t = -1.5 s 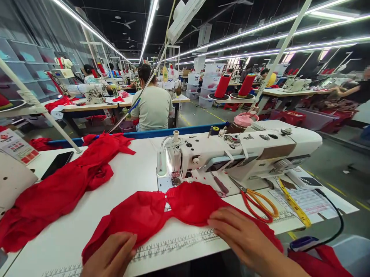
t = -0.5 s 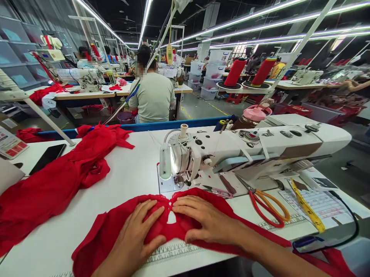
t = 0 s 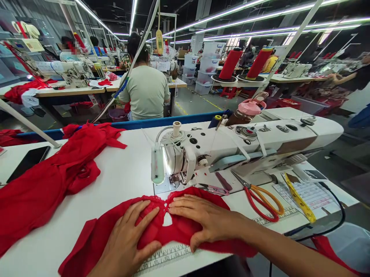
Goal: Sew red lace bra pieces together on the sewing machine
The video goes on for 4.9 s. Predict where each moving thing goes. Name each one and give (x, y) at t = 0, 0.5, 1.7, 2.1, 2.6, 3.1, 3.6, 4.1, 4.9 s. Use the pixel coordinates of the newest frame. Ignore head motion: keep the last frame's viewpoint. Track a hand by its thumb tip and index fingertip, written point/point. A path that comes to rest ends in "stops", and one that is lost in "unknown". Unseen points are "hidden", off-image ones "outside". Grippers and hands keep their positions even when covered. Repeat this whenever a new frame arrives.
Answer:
left hand: (154, 238)/(158, 208) (154, 237)/(157, 209) (160, 221)/(166, 218) (160, 222)/(160, 206) (159, 226)/(159, 203) (158, 227)/(158, 203) (157, 228)/(159, 204) (158, 233)/(158, 204) (158, 237)/(159, 204)
right hand: (188, 251)/(169, 211) (188, 252)/(174, 221) (177, 212)/(167, 212) (170, 231)/(166, 206) (174, 239)/(167, 205) (173, 238)/(167, 206) (173, 241)/(166, 206) (175, 244)/(166, 206) (178, 238)/(166, 206)

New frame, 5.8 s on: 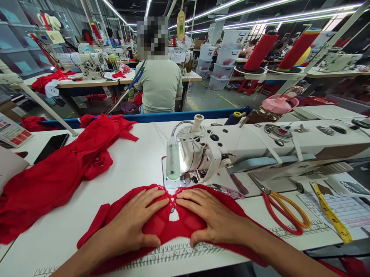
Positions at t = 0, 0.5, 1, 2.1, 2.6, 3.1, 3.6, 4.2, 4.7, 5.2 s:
red lace bra: (173, 209) (173, 209) (173, 210) (173, 213) (173, 213) (177, 211) (159, 219) (165, 215) (165, 212) (164, 211)
left hand: (156, 243)/(169, 201) (158, 239)/(170, 202) (156, 239)/(171, 204) (163, 242)/(169, 210) (163, 242)/(169, 210) (149, 205)/(155, 198) (115, 235)/(129, 224) (167, 225)/(170, 214) (165, 225)/(169, 213) (165, 222)/(169, 214)
right hand: (188, 243)/(175, 203) (190, 245)/(176, 203) (189, 240)/(178, 206) (187, 251)/(177, 213) (186, 244)/(176, 213) (215, 195)/(208, 195) (193, 263)/(185, 265) (185, 210)/(178, 211) (182, 204)/(177, 208) (178, 206)/(179, 216)

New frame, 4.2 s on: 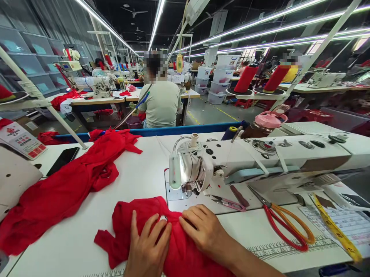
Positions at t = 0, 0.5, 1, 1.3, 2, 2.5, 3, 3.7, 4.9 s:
red lace bra: (168, 227) (168, 224) (167, 223) (168, 224) (166, 229) (147, 252) (153, 247) (152, 248) (168, 249)
left hand: (170, 236)/(173, 226) (168, 237)/(172, 225) (168, 234)/(171, 226) (167, 236)/(171, 226) (158, 214)/(160, 221) (146, 237)/(150, 243) (154, 241)/(155, 247) (152, 233)/(154, 241) (167, 236)/(167, 241)
right hand: (187, 221)/(180, 223) (184, 215)/(179, 219) (180, 217)/(182, 228) (180, 215)/(185, 220) (180, 213)/(177, 219) (156, 238)/(144, 233) (165, 238)/(155, 229) (166, 238)/(167, 237) (180, 236)/(182, 236)

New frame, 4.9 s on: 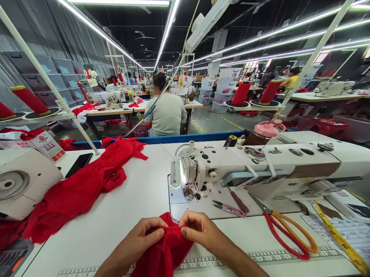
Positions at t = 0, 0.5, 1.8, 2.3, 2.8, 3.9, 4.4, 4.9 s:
red lace bra: (169, 242) (155, 240) (165, 244) (169, 242) (179, 249) (196, 224) (194, 221) (194, 220)
left hand: (168, 229)/(168, 237) (158, 213)/(157, 221) unknown
right hand: (180, 231)/(182, 233) (178, 235)/(175, 239) (193, 261)/(188, 257) outside/(173, 265) (266, 242)/(234, 212) (207, 251)/(195, 226) (216, 257)/(194, 211) (219, 262)/(194, 212)

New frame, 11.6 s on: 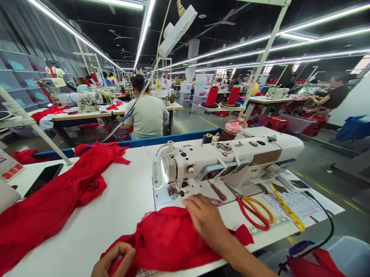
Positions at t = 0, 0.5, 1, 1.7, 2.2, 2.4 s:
red lace bra: (171, 239) (161, 238) (158, 230) (162, 220) stops
pink thread snips: (215, 202) (192, 209) (156, 213) (151, 227) (150, 234) (150, 234)
right hand: (192, 206)/(182, 204) (195, 211)/(186, 212) (150, 220)/(156, 225) (153, 230)/(157, 238) (151, 237)/(159, 247) (152, 237)/(159, 247)

